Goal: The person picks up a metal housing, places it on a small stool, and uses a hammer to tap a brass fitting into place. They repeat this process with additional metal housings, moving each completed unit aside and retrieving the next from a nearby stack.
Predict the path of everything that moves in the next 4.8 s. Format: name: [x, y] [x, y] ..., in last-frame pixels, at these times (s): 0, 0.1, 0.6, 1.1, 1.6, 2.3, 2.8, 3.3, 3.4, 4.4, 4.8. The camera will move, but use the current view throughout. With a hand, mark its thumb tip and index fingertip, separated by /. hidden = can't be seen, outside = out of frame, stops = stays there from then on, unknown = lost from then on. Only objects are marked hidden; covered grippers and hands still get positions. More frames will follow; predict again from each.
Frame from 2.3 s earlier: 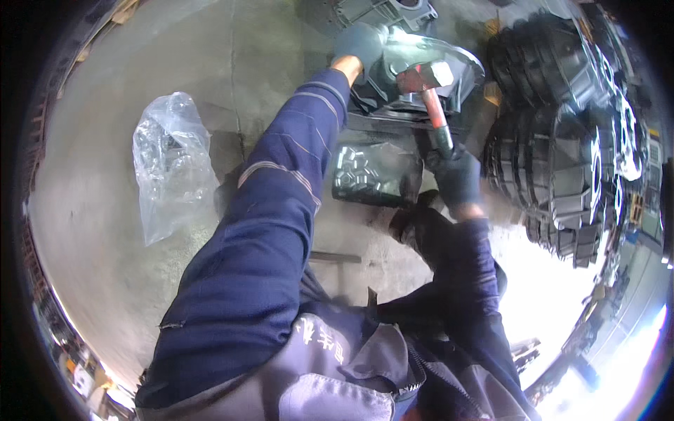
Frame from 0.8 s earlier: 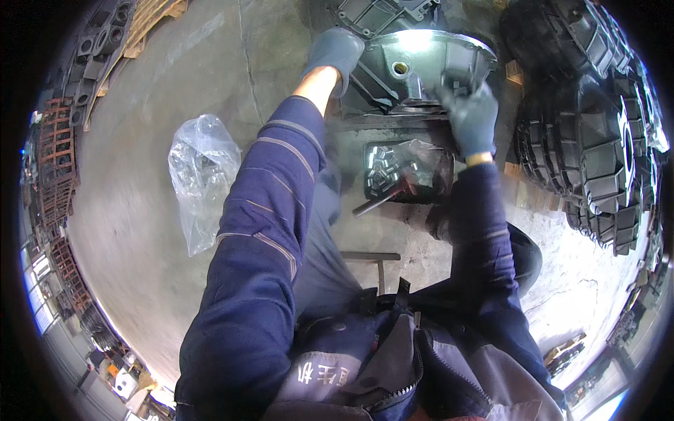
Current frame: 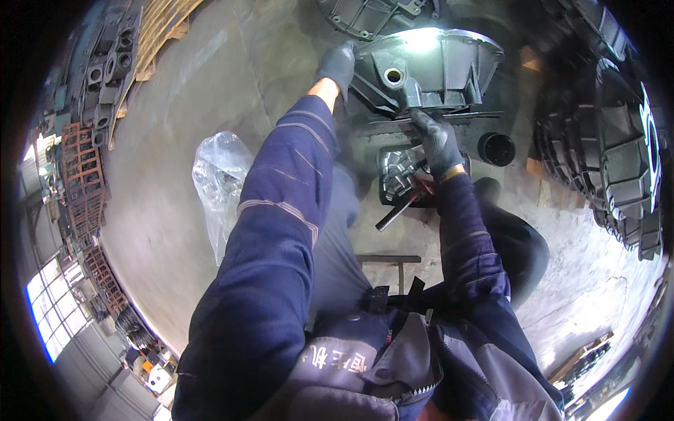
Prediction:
gray ribbed metal housing: [423, 72] [433, 64] [444, 81] [441, 77] [447, 75] [408, 111] [430, 73] [408, 93] stops
left hand: [352, 45]/[355, 43] [370, 26]/[364, 29] [364, 29]/[360, 41] [410, 17]/[390, 32] [411, 5]/[391, 20] [392, 10]/[373, 23] [390, 17]/[369, 35] [440, 37]/[420, 34] [475, 72]/[457, 68] [484, 122]/[493, 99] [499, 132]/[524, 110]
right hand: [418, 123]/[412, 113] [431, 114]/[424, 106] [459, 100]/[443, 95] [480, 102]/[456, 89] [477, 98]/[449, 87] [446, 173]/[447, 169] [403, 161]/[409, 161] [469, 123]/[474, 116] [484, 128]/[491, 115] [493, 135]/[509, 103] [505, 133]/[505, 109]

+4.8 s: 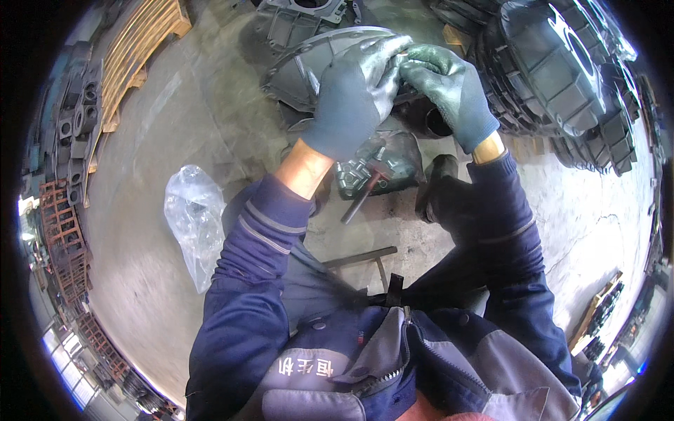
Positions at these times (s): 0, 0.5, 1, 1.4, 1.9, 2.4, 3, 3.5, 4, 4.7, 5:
gray ribbed metal housing: [316, 68] [316, 68] [316, 68] [316, 68] [316, 68] [344, 72] [339, 83] hidden hidden [342, 67] [337, 70]
small brass-lined bushing: [402, 58] [405, 64] [399, 74] [400, 72] [399, 75] [443, 89] [439, 121] [434, 123] [441, 121] [407, 48] [389, 50]
left hand: [397, 68]/[407, 41] [385, 64]/[385, 37] [388, 71]/[393, 47] [386, 73]/[386, 49] [386, 72]/[388, 51] [346, 33]/[329, 24] [347, 30]/[337, 35] unknown
right hand: [406, 71]/[405, 57] [401, 81]/[406, 59] [404, 81]/[402, 56] [409, 79]/[399, 54] [403, 83]/[398, 58] [439, 96]/[443, 81] [436, 120]/[443, 119] [434, 123]/[438, 120] [439, 119]/[444, 116] [401, 54]/[408, 43] [388, 52]/[393, 40]

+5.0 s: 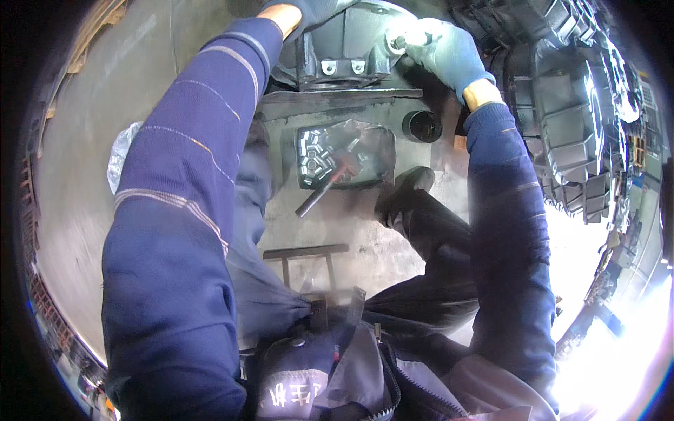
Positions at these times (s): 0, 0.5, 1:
right hand: [405, 42]/[414, 31] [407, 44]/[414, 48] [402, 37]/[412, 44]

